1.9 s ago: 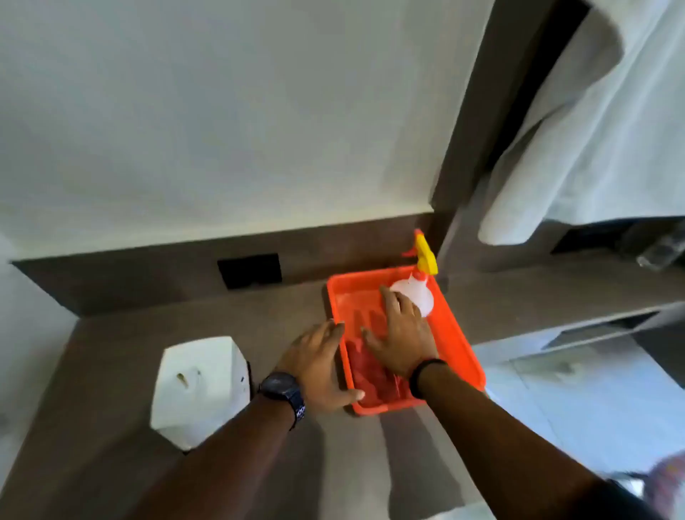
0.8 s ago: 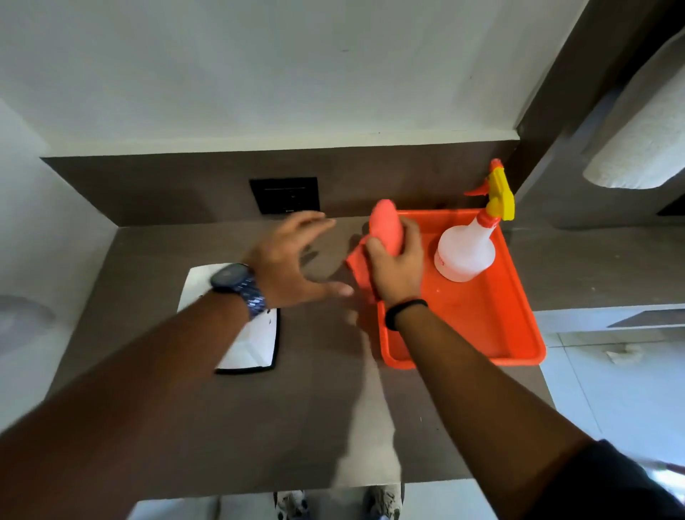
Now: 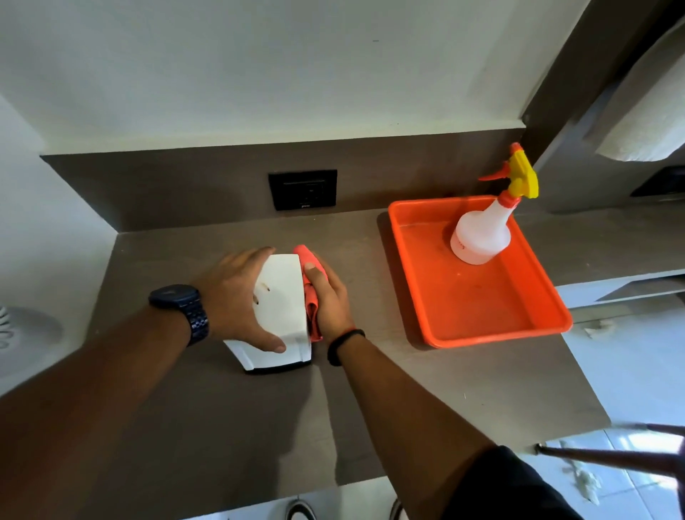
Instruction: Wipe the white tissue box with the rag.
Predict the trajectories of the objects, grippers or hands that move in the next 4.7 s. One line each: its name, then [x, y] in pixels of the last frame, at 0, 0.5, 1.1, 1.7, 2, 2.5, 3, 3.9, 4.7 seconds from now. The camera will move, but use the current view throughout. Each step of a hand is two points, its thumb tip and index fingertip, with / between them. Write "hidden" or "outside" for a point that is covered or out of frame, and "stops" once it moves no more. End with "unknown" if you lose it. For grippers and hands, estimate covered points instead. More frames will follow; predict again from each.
red-pink rag: [309, 287] [312, 299] [313, 309] [312, 312] [307, 282] [303, 269] [308, 291] [298, 259] [256, 275]
white tissue box: [272, 313] [274, 314] [271, 316] [273, 316] [272, 314] [272, 315] [269, 317] [269, 320] [254, 336]
left hand: [284, 351]/[274, 249] [286, 350]/[274, 252] [287, 351]/[275, 249] [287, 350]/[275, 247] [286, 349]/[272, 252] [290, 347]/[275, 257] [288, 347]/[272, 255] [281, 358]/[233, 241] [279, 352]/[193, 240]
right hand: [305, 267]/[304, 257] [310, 287]/[314, 272] [313, 296]/[314, 283] [308, 303]/[311, 288] [300, 273]/[300, 261] [299, 265]/[298, 252] [304, 289]/[304, 274] [290, 246]/[288, 221] [253, 283]/[250, 244]

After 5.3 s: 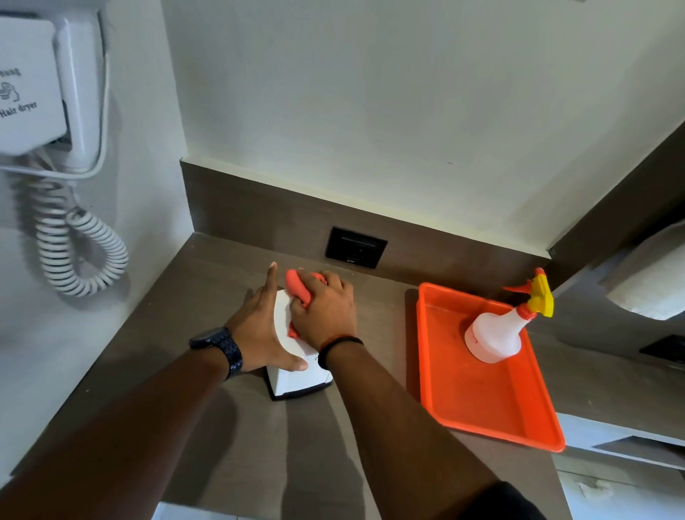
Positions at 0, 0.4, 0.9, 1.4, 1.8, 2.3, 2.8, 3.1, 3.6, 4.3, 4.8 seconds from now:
red-pink rag: [299, 294] [312, 308] [382, 301] [380, 315] [320, 342] [325, 314] [324, 322] [324, 316] [323, 311] stops
white tissue box: [293, 348] [296, 343] [298, 341] [293, 323] [293, 324] [290, 323] [290, 324] [291, 324] [292, 327] [288, 329] [286, 328]
left hand: [309, 364]/[270, 259] [312, 365]/[263, 267] [299, 362]/[319, 291] [327, 329]/[275, 261] [278, 359]/[305, 271] [283, 358]/[303, 279] [292, 358]/[306, 281] [287, 359]/[304, 283] [285, 361]/[302, 283] [283, 362]/[300, 287] [287, 358]/[296, 286]
right hand: [296, 299]/[299, 270] [310, 314]/[310, 282] [382, 297]/[395, 283] [379, 308]/[396, 295] [319, 338]/[335, 323] [328, 295]/[339, 285] [320, 308]/[345, 288] [324, 306]/[339, 294] [331, 294]/[334, 285] [326, 297]/[327, 285] [320, 298]/[321, 290]

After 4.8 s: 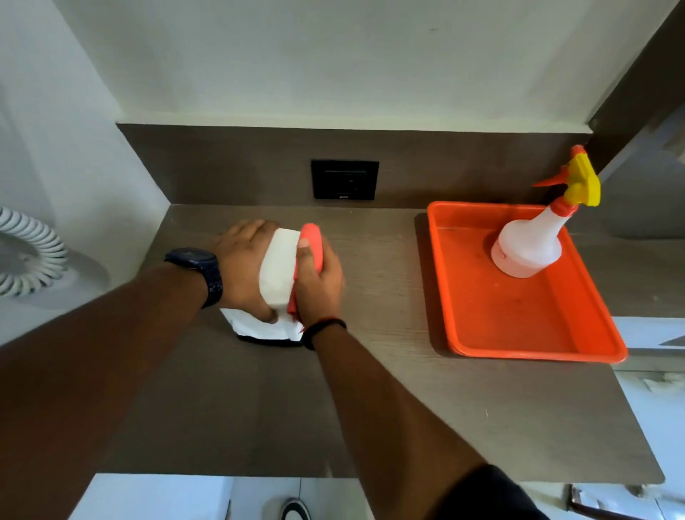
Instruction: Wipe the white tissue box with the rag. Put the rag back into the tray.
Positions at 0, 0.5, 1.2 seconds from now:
red-pink rag: [306, 257] [288, 302] [483, 262]
white tissue box: [269, 285] [257, 294] [250, 293]
left hand: [277, 317]/[276, 237] [269, 333]/[261, 240] [482, 330]/[449, 237]
right hand: [299, 244]/[305, 235] [288, 286]/[296, 274] [480, 250]/[482, 251]

